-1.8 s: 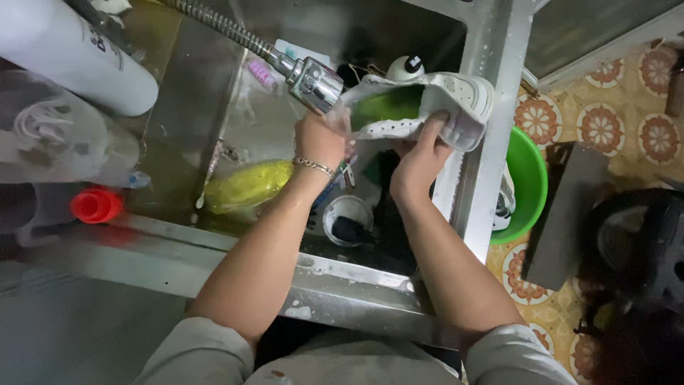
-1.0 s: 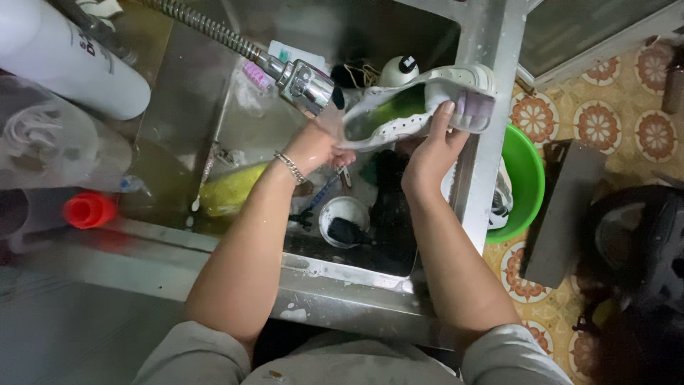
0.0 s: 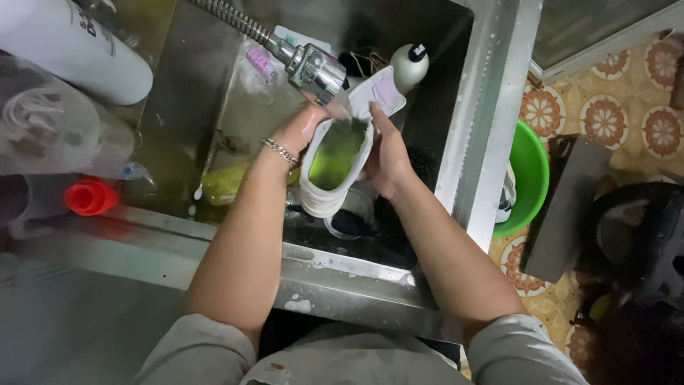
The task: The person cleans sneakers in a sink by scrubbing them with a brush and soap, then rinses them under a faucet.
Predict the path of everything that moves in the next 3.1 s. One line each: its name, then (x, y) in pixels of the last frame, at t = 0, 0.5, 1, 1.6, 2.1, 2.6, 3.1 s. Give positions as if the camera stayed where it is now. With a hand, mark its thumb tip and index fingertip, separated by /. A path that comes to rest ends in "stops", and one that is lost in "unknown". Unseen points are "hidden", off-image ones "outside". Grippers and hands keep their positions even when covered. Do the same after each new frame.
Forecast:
white sneaker with green insole: (346, 144) (354, 136) (357, 130) (349, 135) (408, 96) (354, 135) (404, 103)
left hand: (349, 117)/(343, 143) (343, 113)/(339, 118) (330, 118)/(334, 113) (333, 119)/(326, 125) (338, 112)/(330, 126) (314, 93)/(318, 84) (338, 81)/(340, 59)
right hand: (373, 103)/(345, 126) (367, 132)/(358, 135) (372, 131)/(366, 125) (367, 126)/(358, 134) (411, 117)/(437, 99) (355, 192)/(400, 150) (396, 176)/(441, 123)

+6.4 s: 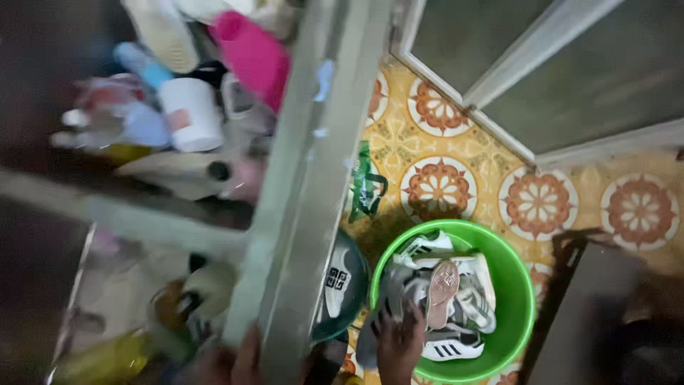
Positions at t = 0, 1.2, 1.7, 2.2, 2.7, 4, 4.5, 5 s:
white sneaker with black stripes: (393, 305) outside outside outside outside outside outside outside
left hand: (258, 323)/(250, 356) outside outside outside outside outside outside outside
right hand: (389, 316)/(408, 302) outside outside outside outside outside outside outside

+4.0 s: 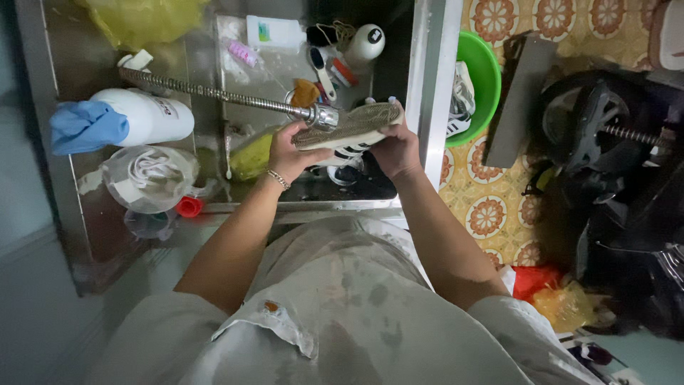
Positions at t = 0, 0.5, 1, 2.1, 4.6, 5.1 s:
white sneaker with black stripes: (351, 130) (346, 138) (324, 128) (388, 145) (291, 154) (266, 173)
white sneaker with black stripes: (457, 125) (457, 125) (457, 125) (457, 125) (372, 40) (348, 96)
left hand: (338, 151)/(316, 124) (331, 163)/(328, 134) (322, 156)/(310, 124) (245, 119)/(236, 104) (303, 183)/(285, 173) (288, 191)/(265, 195)
right hand: (382, 124)/(388, 92) (364, 123)/(368, 113) (340, 120)/(341, 101) (395, 163)/(405, 141) (434, 75)/(431, 69) (380, 150)/(377, 144)

